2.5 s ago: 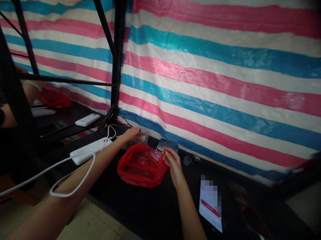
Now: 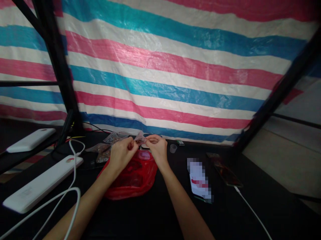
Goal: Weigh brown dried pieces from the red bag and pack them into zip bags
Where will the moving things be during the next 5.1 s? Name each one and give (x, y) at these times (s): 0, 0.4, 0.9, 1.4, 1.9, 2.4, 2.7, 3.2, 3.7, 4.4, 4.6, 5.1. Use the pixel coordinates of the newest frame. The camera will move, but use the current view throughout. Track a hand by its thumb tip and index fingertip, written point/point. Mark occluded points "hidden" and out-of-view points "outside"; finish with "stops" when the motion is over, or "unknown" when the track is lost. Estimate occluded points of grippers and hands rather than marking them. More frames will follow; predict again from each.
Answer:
small clear zip bag: (140, 139) (132, 139) (133, 137) (128, 135) (145, 148) (135, 151) (131, 153) (129, 151) (141, 145) (146, 150) (144, 138) (146, 138)
left hand: (135, 143)/(133, 149) (129, 136)/(130, 136) (128, 135)/(131, 135) (124, 133)/(127, 132) (143, 148)/(146, 148) (133, 144)/(136, 144) (132, 144)/(136, 144) (132, 140)/(135, 140) (134, 148)/(136, 148) (138, 151)/(139, 153) (136, 143)/(137, 142) (138, 143)/(137, 144)
right hand: (146, 140)/(145, 139) (151, 136)/(149, 134) (177, 143)/(177, 142) (152, 141)/(151, 139) (147, 140)/(142, 141) (133, 155)/(136, 144) (139, 148)/(136, 145) (139, 149)/(136, 146) (151, 142)/(147, 141) (154, 141)/(151, 139) (148, 144)/(149, 137) (145, 149)/(144, 148)

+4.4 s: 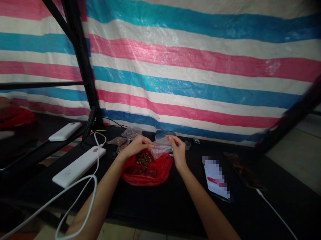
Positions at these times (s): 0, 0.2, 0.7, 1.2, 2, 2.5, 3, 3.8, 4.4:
small clear zip bag: (161, 145) (160, 134) (161, 134) (160, 136) (160, 135) (160, 138) (160, 137) (163, 138) (192, 130)
left hand: (154, 146)/(154, 148) (152, 138)/(153, 138) (154, 139)/(153, 140) (153, 140)/(154, 143) (155, 142)/(154, 144) (157, 144)/(155, 147) (159, 145)/(156, 149) (160, 142)/(159, 147) (138, 139)/(139, 133)
right hand: (170, 137)/(167, 135) (164, 140)/(164, 133) (160, 144)/(159, 143) (164, 143)/(163, 144) (163, 144)/(162, 145) (161, 145)/(160, 146) (161, 146)/(160, 146) (164, 143)/(162, 144) (195, 134)/(195, 134)

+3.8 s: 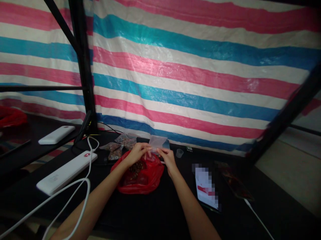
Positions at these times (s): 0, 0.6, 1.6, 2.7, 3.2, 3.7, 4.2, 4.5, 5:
small clear zip bag: (156, 145) (184, 138) (188, 154) stops
small clear zip bag: (127, 140) (127, 140) (131, 143) (148, 144) (148, 145) (152, 150) stops
left hand: (152, 148)/(151, 154) (131, 145)/(133, 139) (130, 145)/(130, 146) (153, 154)/(152, 155) (152, 154)/(151, 156) (151, 153)/(149, 156) (154, 150)/(153, 153) (149, 146)/(147, 149) (147, 145)/(146, 151)
right hand: (156, 150)/(155, 151) (186, 142)/(187, 142) (158, 152)/(156, 149) (152, 151)/(150, 152) (155, 151)/(151, 154) (155, 151)/(151, 153) (157, 148)/(153, 150) (156, 151)/(154, 157) (154, 152)/(152, 149)

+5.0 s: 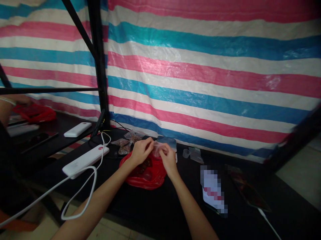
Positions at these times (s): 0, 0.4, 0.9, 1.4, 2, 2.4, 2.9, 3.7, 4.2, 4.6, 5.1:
small clear zip bag: (157, 148) (153, 146) (146, 143) (147, 146) (148, 148) (157, 143) (161, 140) (160, 141) (155, 143) (153, 139) (156, 140)
left hand: (153, 142)/(152, 147) (148, 136)/(151, 137) (146, 137)/(146, 132) (149, 140)/(150, 136) (150, 142)/(149, 143) (150, 148)/(151, 142) (152, 143)/(152, 143) (152, 143)/(152, 144) (150, 144)/(148, 144) (147, 140)/(146, 141) (149, 142)/(147, 142)
right hand: (160, 149)/(158, 146) (157, 150)/(160, 150) (149, 156)/(149, 150) (148, 157)/(149, 150) (150, 154)/(150, 150) (158, 147)/(157, 145) (163, 145)/(160, 145) (158, 149)/(157, 148) (157, 148)/(153, 148) (154, 149)/(152, 149) (158, 148)/(156, 148)

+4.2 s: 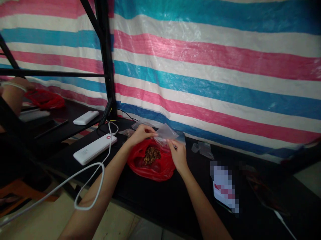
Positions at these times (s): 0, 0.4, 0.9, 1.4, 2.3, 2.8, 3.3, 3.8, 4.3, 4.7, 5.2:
small clear zip bag: (165, 135) (163, 131) (166, 133) (167, 133) (168, 132) (165, 129) (164, 129) (166, 129) (167, 129) (168, 131) (169, 131)
right hand: (167, 141)/(163, 141) (164, 143)/(161, 142) (168, 141)/(166, 141) (168, 140)/(167, 141) (169, 141)/(168, 142) (167, 141)/(167, 139) (167, 140)/(166, 140) (171, 139)/(169, 140) (172, 139)/(170, 140) stops

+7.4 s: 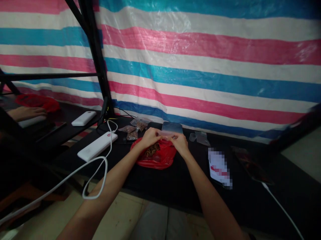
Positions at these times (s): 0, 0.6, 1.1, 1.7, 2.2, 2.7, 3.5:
small clear zip bag: (167, 135) (177, 127) (202, 138) stops
small clear zip bag: (127, 129) (127, 129) (124, 131) (159, 121) (165, 129) (162, 132) (164, 136)
left hand: (163, 138)/(161, 140) (159, 128)/(155, 119) (134, 128)/(131, 127) (158, 116)/(162, 118) (159, 133)/(162, 131) (164, 129)/(164, 133) (165, 132)/(164, 134)
right hand: (166, 137)/(168, 139) (181, 130)/(185, 129) (209, 139)/(214, 139) (164, 128)/(163, 126) (170, 130)/(171, 133) (167, 134)/(164, 133) (167, 133)/(166, 133)

